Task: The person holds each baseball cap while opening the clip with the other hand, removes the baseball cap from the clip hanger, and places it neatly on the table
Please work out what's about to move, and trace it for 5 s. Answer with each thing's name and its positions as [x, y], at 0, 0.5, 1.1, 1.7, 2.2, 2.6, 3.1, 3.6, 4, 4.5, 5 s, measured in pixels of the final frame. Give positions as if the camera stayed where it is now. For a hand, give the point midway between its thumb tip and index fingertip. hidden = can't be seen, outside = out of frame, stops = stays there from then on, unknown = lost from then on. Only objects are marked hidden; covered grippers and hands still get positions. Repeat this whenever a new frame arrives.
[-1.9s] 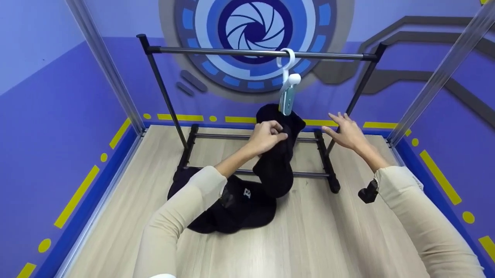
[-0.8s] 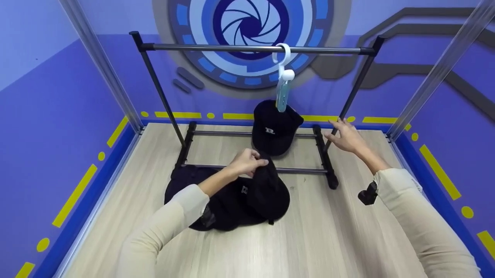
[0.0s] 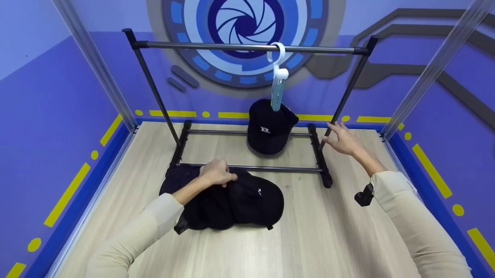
left hand: [235, 182] [229, 184] [231, 180] [231, 159] [258, 121] [269, 107] [270, 107] [271, 108] [273, 109] [274, 112] [277, 118]
right hand: [328, 133] [326, 139] [325, 142] [314, 133] [309, 129] [310, 127] [297, 118] [280, 99] [278, 102] [280, 103] [282, 106]

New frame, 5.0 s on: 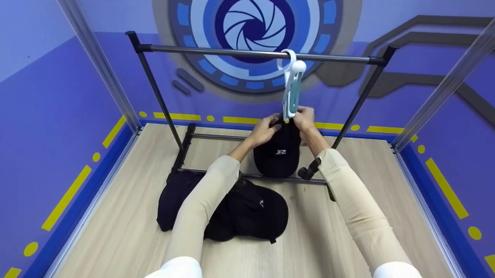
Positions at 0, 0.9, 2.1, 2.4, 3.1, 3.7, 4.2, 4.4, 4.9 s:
black baseball cap with white logo: [278, 150] [274, 158] [284, 177] [288, 199] [286, 208] [280, 211] stops
left hand: [284, 127] [287, 139] [295, 149] [294, 172] [279, 181] [268, 186] [260, 190] stops
right hand: [290, 114] [297, 113] [336, 137] [343, 144] [342, 153] [336, 157] [332, 157] [328, 156] [312, 139]

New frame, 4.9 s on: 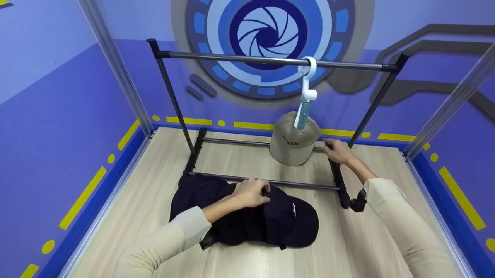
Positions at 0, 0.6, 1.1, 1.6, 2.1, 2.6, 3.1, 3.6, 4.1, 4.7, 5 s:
beige baseball cap: [295, 139] [295, 139] [296, 140] [293, 148] [288, 151] [287, 154] [286, 155] [283, 154] [280, 154] [272, 155] [273, 155]
white clip hanger with colored clips: [306, 101] [305, 104] [297, 96] [282, 87] [266, 88] [260, 89] [263, 88] [271, 90] [279, 91] [281, 92] [293, 94]
left hand: [271, 198] [272, 188] [275, 175] [284, 142] [288, 134] [288, 135] [291, 139] [290, 140] [286, 140] [278, 129] [279, 126]
right hand: [324, 145] [311, 113] [304, 115] [303, 122] [299, 127] [296, 128] [298, 128] [303, 126] [310, 124] [323, 122] [330, 126]

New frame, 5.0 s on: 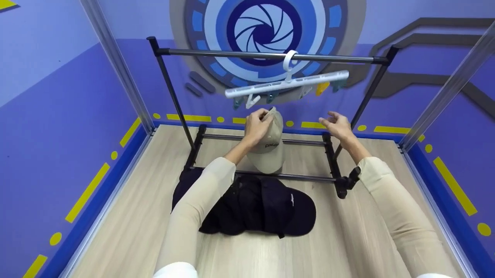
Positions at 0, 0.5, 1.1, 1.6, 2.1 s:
beige baseball cap: [268, 142] [273, 150] [297, 179] [297, 197] [304, 205]
left hand: [276, 119] [280, 119] [305, 149] [306, 170] [300, 180]
right hand: [326, 119] [344, 125] [352, 133] [351, 141] [350, 148]

